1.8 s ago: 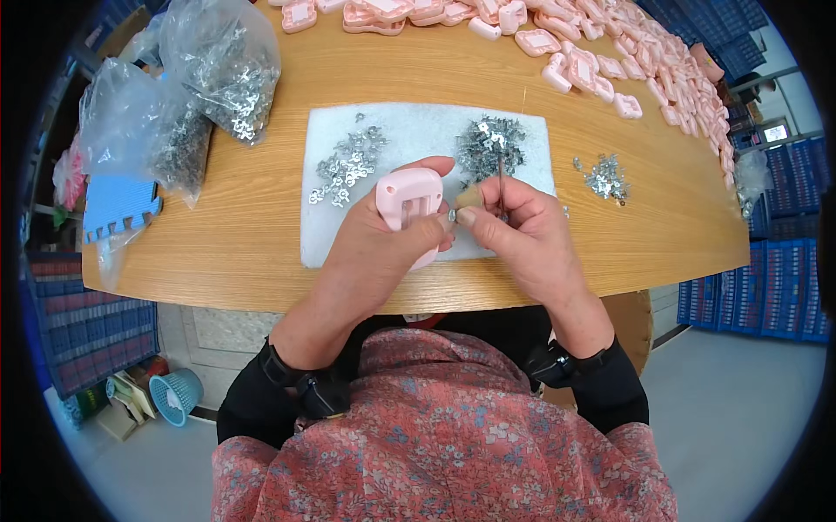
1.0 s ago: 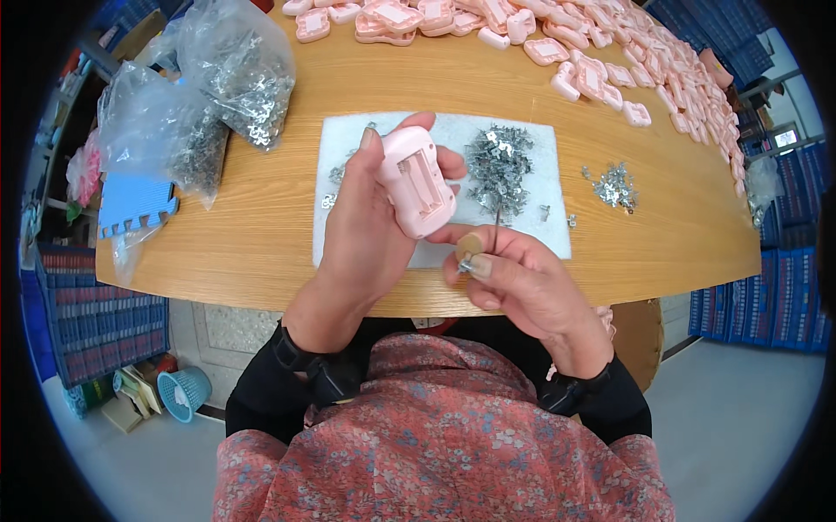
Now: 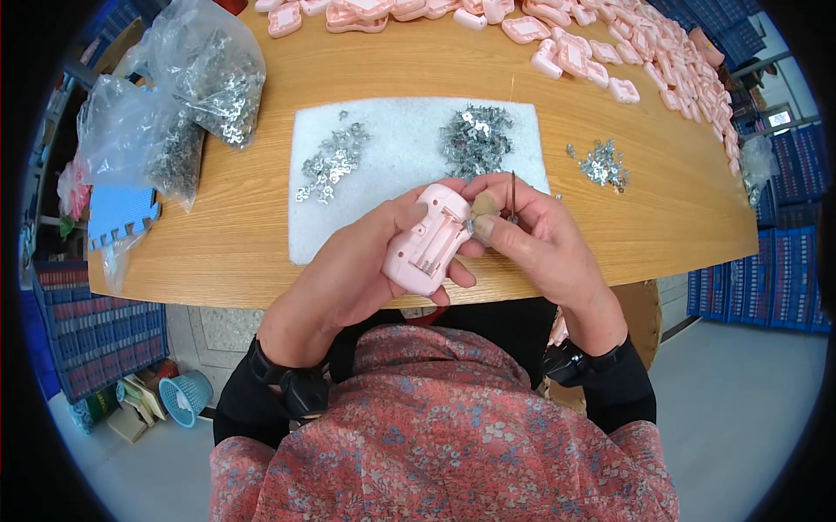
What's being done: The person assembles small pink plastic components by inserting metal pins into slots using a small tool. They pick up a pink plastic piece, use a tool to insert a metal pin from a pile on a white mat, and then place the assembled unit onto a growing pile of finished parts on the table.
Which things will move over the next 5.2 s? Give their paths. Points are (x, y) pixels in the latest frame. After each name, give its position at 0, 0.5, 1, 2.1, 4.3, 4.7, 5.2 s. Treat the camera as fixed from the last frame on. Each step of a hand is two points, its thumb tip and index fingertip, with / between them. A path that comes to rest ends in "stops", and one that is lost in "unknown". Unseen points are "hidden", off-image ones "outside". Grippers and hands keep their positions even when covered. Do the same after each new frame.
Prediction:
pink plastic battery housing: (427, 240) (442, 241) (442, 237) (410, 237) (346, 250) (335, 218) (352, 209)
small thin screwdriver: (512, 197) (502, 211) (515, 217) (506, 224) (362, 124) (398, 130) (422, 149)
small metal spring contact: (469, 224) (461, 211) (455, 208) hidden hidden hidden hidden
small flat metal contact: hidden hidden hidden hidden hidden (372, 177) (393, 192)
left hand: (422, 205)/(462, 191) (429, 198)/(466, 189) (431, 199)/(464, 187) (419, 198)/(461, 208) (356, 236)/(369, 206) (344, 195)/(354, 164) (375, 195)/(372, 155)
right hand: (482, 220)/(474, 215) (476, 214)/(484, 203) (479, 213)/(491, 197) (457, 228)/(461, 205) (382, 136)/(391, 129) (376, 171)/(381, 172) (405, 194)/(419, 201)

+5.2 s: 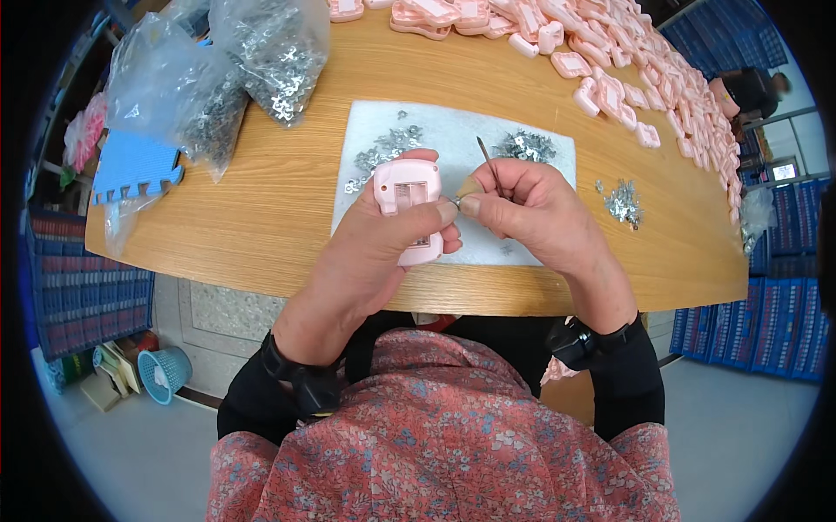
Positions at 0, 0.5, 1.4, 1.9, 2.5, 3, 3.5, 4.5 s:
pink plastic battery housing: (409, 210) (432, 231) (443, 235) (445, 240) (445, 241) (449, 240) (447, 238) (475, 261)
small thin screwdriver: (490, 166) (457, 190) (503, 187) (505, 189) (508, 190) (471, 215) (493, 211) (520, 208)
left hand: (441, 201)/(433, 161) (413, 178)/(461, 182) (452, 220)/(457, 184) (456, 222)/(460, 196) (448, 210)/(462, 186) (444, 205)/(468, 182) (436, 199)/(463, 183) (472, 239)/(478, 209)
right hand: (468, 204)/(477, 213) (465, 204)/(473, 198) (471, 210)/(465, 204) (473, 213)/(466, 208) (477, 213)/(474, 207) (481, 225)/(493, 219) (485, 225)/(493, 214) (491, 223)/(490, 221)

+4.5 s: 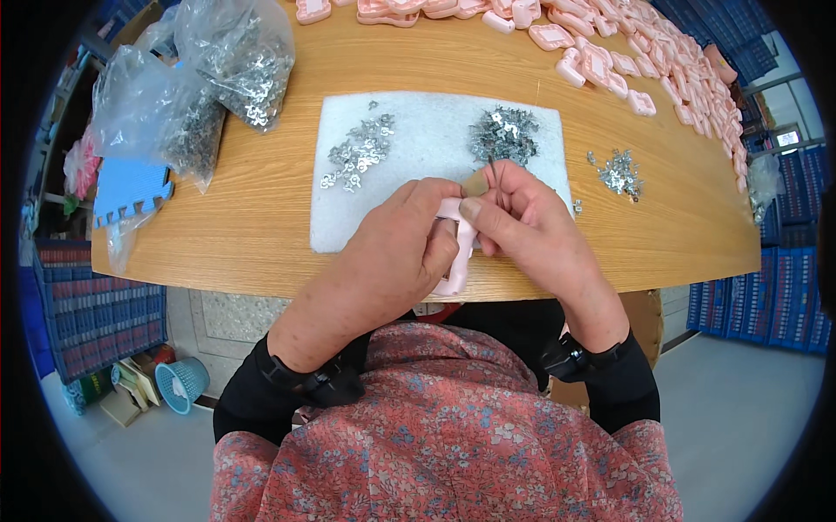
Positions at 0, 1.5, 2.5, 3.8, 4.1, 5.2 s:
pink plastic battery housing: (455, 245) (628, 282) hidden hidden hidden hidden
pink plastic battery housing: hidden hidden outside (458, 271) (450, 338) (444, 354)
small thin screwdriver: (496, 185) hidden hidden (546, 298) (533, 345) (513, 343)
small metal spring contact: hidden hidden hidden (516, 302) (494, 348) (470, 343)
stack of pink plastic housings: (388, 9) (388, 9) (408, 36) stops
left hand: (449, 223)/(455, 191) (519, 193)/(528, 177) (419, 8)/outside (497, 316)/(505, 262) (491, 358)/(490, 305) (432, 284)/(500, 313)
right hand: (466, 204)/(467, 203) (653, 280)/(648, 278) (651, 209)/(652, 204) (529, 309)/(543, 298) (510, 358)/(518, 341) (489, 353)/(493, 343)

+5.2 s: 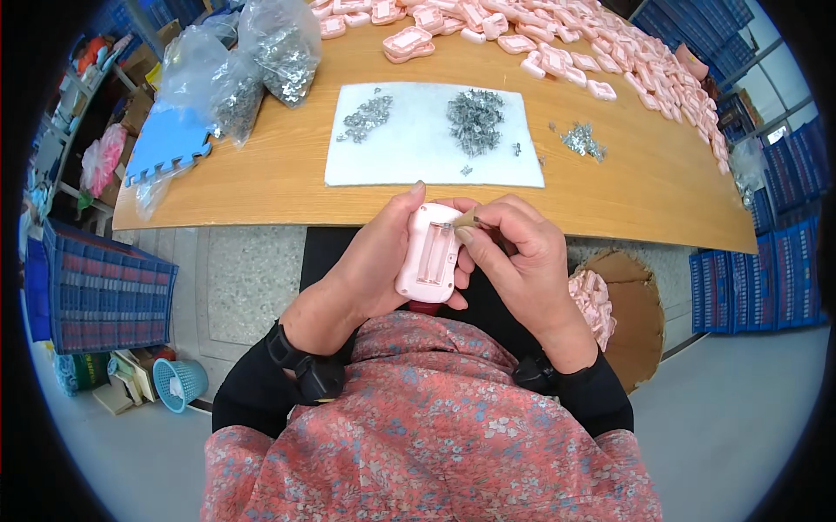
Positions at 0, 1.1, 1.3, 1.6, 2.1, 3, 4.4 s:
pink plastic battery housing: (430, 253) (449, 186) (454, 190) (456, 184) (420, 168) (442, 214) (414, 179)
small thin screwdriver: (485, 224) (498, 148) (498, 162) (517, 146) (480, 176) (478, 211) (482, 151)
small metal spring contact: (448, 226) (454, 172) hidden hidden hidden (463, 219) (448, 153)
left hand: (418, 186)/(474, 214) (437, 142)/(464, 155) (444, 172)/(457, 153) (446, 161)/(460, 150) (426, 138)/(458, 150) (460, 191)/(480, 204) (400, 138)/(447, 151)
right hand: (465, 236)/(468, 226) (467, 159)/(462, 158) (467, 166)/(469, 160) (485, 152)/(482, 145) (463, 177)/(457, 158) (465, 224)/(461, 201) (459, 157)/(462, 157)

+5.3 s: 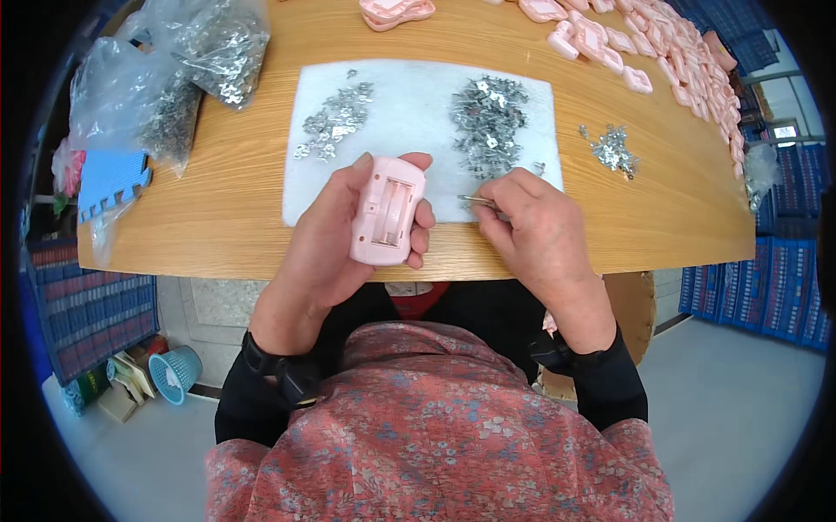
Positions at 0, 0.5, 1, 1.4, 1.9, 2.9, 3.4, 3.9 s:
pink plastic battery housing: (388, 211) (410, 207) (417, 196) (410, 224) (416, 236) (428, 243) (446, 253) (394, 233)
small thin screwdriver: (481, 201) (507, 198) (503, 196) (498, 193) (451, 202) (500, 193) (500, 190) (505, 199)
small metal spring contact: (466, 204) (469, 193) (457, 202) (440, 191) (429, 201) (440, 217) hidden hidden
left hand: (360, 156)/(427, 164) (431, 193)/(447, 162) (447, 211)/(453, 156) (383, 156)/(454, 179) (403, 175)/(456, 202) (407, 179)/(466, 196) (433, 225)/(452, 194) (400, 196)/(448, 196)
right hand: (488, 208)/(490, 198) (480, 203)/(492, 188) (467, 216)/(477, 212) (455, 200)/(460, 191) (447, 211)/(453, 204) (463, 206)/(466, 192) (463, 217)/(464, 214) (459, 219)/(458, 184)

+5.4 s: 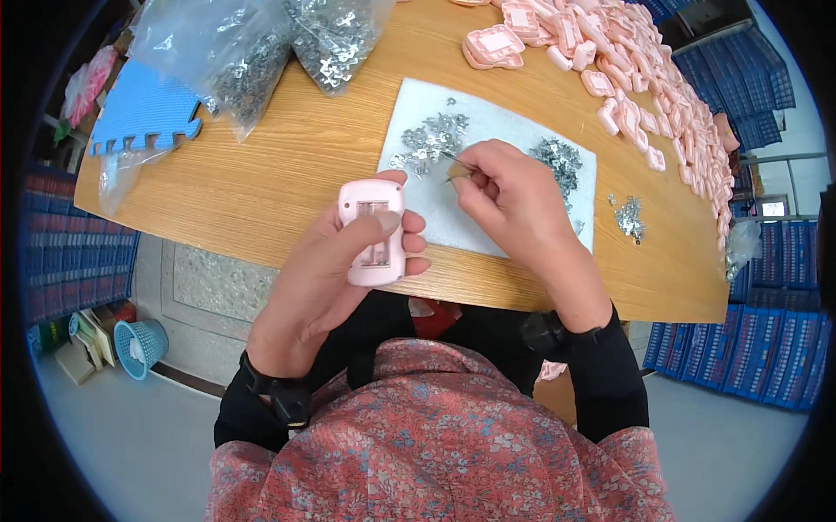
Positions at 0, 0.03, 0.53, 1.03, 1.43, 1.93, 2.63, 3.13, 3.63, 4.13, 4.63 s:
pink plastic battery housing: (372, 232) (377, 230) (420, 222) (439, 244) (439, 244) (454, 257) (474, 239) (494, 256) (479, 238) (478, 260) (508, 284)
small thin screwdriver: (461, 163) (466, 166) (509, 217) (497, 212) (528, 219) (498, 198) (534, 190) (558, 208) (576, 212) (556, 220) (576, 253)
small flat metal contact: (447, 181) (452, 182) (464, 224) (462, 215) (457, 218) hidden hidden hidden hidden hidden hidden
left hand: (388, 209)/(393, 175) (396, 208)/(399, 174) (460, 227)/(444, 173) (418, 187)/(468, 196) (423, 193)/(463, 196) (441, 194)/(473, 198) (471, 212)/(485, 197) (493, 226)/(505, 192) (500, 214)/(508, 205) (498, 220)/(525, 240) (522, 245)/(555, 279)
right hand: (467, 186)/(465, 172) (468, 191)/(468, 177) (480, 233)/(482, 227) (477, 222)/(479, 215) (491, 217)/(495, 203) (477, 229)/(471, 223) (505, 212)/(497, 205) (527, 227)/(519, 223) (542, 225)/(531, 218) (522, 240)/(516, 232) (552, 271)/(534, 259)

